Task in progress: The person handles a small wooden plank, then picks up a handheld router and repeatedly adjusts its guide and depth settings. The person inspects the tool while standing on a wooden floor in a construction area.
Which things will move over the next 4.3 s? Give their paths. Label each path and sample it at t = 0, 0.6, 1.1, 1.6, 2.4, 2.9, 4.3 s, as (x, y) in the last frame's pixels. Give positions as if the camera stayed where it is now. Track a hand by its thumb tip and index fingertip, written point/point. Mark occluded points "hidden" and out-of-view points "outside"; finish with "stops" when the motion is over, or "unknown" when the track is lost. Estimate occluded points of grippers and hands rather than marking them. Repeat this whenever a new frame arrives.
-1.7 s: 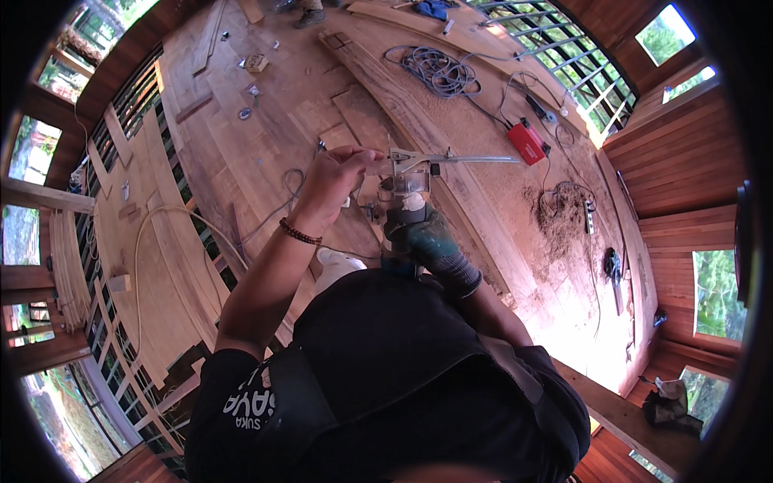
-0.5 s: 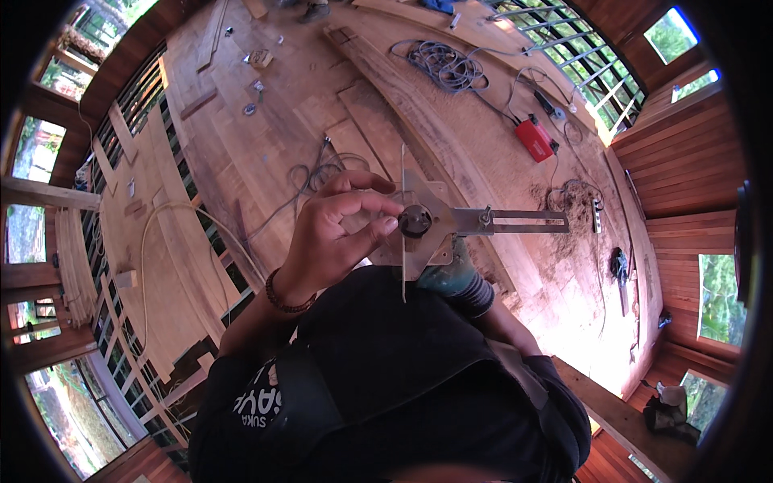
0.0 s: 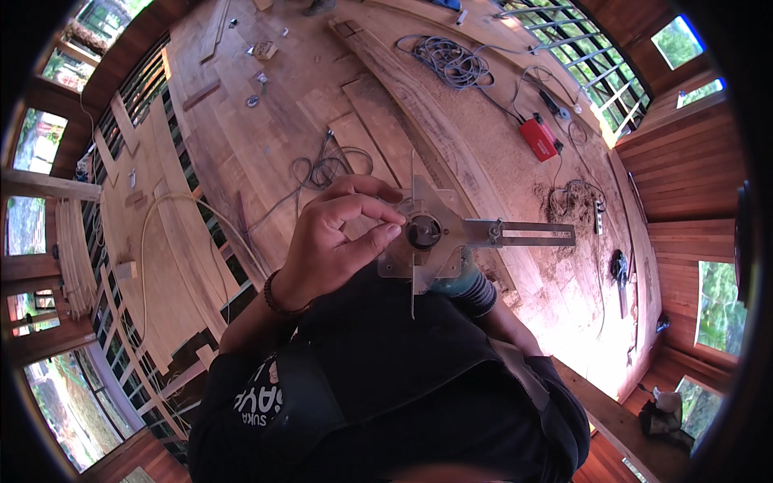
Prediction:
blue handheld router with metal edge guide: (429, 235) (434, 245) (439, 239) (431, 234) (428, 269) (422, 270) (427, 261)
left hand: (392, 230)/(396, 221) (399, 177)/(424, 162) (402, 159)/(419, 170) (371, 206)/(406, 171) (399, 273)/(403, 255) (406, 278)/(395, 219) (393, 268)/(405, 212)
right hand: (392, 268)/(389, 201) (414, 268)/(407, 223) (412, 272)/(407, 212) (406, 282)/(412, 213) (406, 278)/(389, 226) (403, 272)/(380, 224) (401, 294)/(397, 228)

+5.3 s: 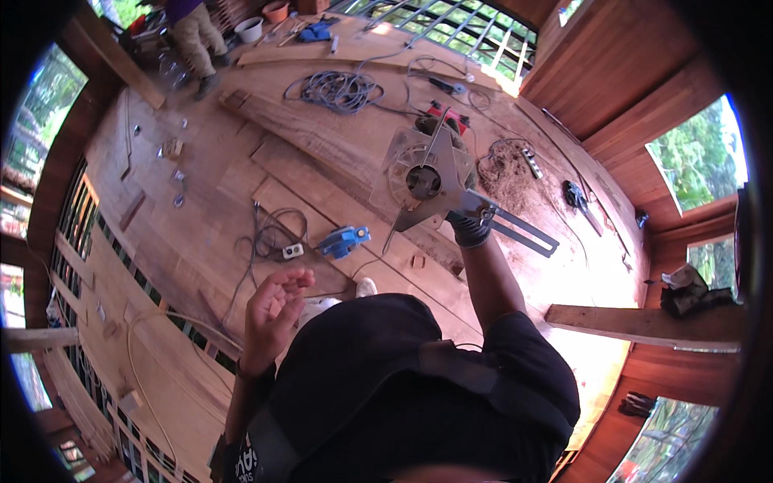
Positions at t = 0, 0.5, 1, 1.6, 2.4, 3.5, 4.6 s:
blue handheld router with metal edge guide: (432, 184) (461, 197) (420, 264) (374, 292) (337, 319) (364, 291) (353, 292)
left hand: (301, 299)/(301, 270) (319, 289)/(321, 259) (389, 305)/(399, 225) (342, 320)/(365, 268) (307, 339)/(335, 289) (324, 327)/(362, 259) (371, 320)/(364, 279)
right hand: (417, 165)/(423, 126) (441, 198)/(446, 143) (425, 280)/(399, 227) unknown

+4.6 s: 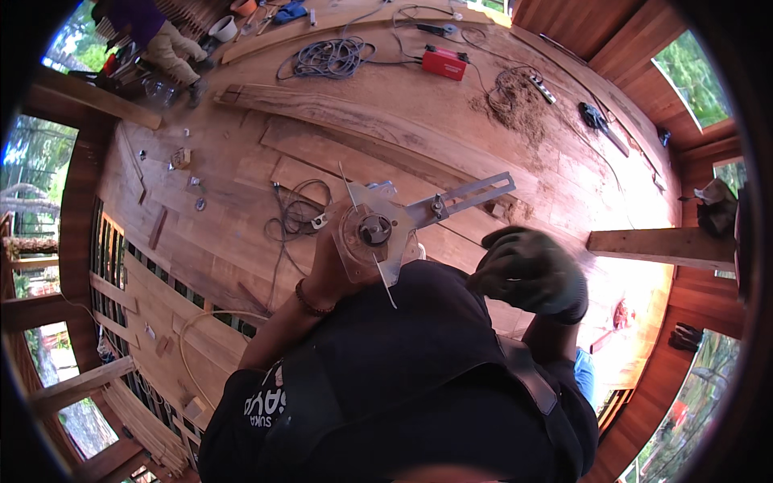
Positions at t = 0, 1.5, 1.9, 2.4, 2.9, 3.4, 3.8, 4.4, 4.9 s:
blue handheld router with metal edge guide: (374, 234) (398, 203) (460, 222) (558, 313) (609, 279) (642, 252) (623, 178) (607, 116) (608, 116)
left hand: (399, 260)/(384, 219) (434, 225)/(415, 180) (437, 205)/(445, 182) (412, 279)/(415, 269) (652, 321)/(676, 318) (711, 291)/(730, 275) (626, 196)/(621, 157) (620, 117)/(608, 115) (634, 131)/(608, 110)
right hand: (489, 286)/(478, 275) (429, 249)/(457, 180) (434, 240)/(438, 218) (566, 319)/(558, 298) (602, 318)/(595, 301) (632, 264)/(620, 250) (605, 198)/(608, 183) (614, 130)/(598, 118) (620, 145)/(603, 119)

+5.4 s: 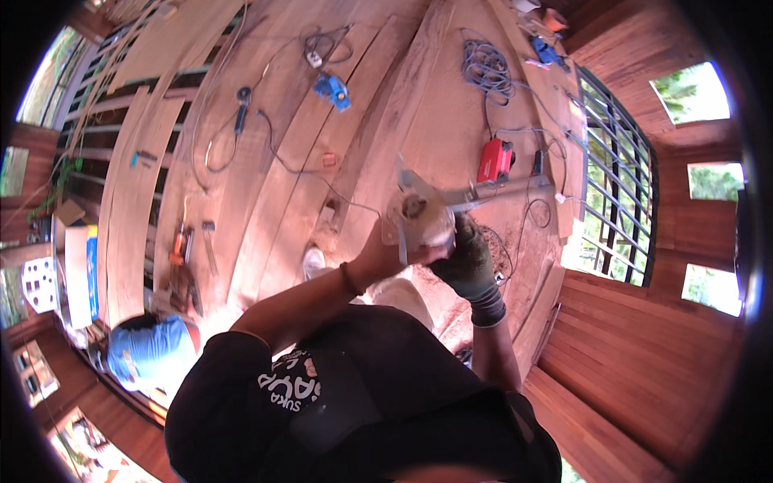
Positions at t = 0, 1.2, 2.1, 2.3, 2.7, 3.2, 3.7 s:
blue handheld router with metal edge guide: (423, 222) (409, 200) (412, 202) (409, 201) (410, 185) (430, 177) (448, 178)
long wooden plank: (386, 139) (386, 139) (386, 139) (386, 139) (386, 139) (386, 139) (361, 220)
left hand: (441, 255)/(437, 212) (399, 210)/(409, 213) (363, 210)/(362, 204) (355, 244)/(370, 225) (351, 259)/(369, 254) (344, 261)/(359, 254) (334, 248)/(326, 237)
right hand: (427, 259)/(450, 209) (425, 190)/(409, 184) (407, 210)/(411, 193) (403, 206)/(407, 195) (407, 187)/(410, 178) (435, 174)/(434, 164) (453, 178)/(462, 154)

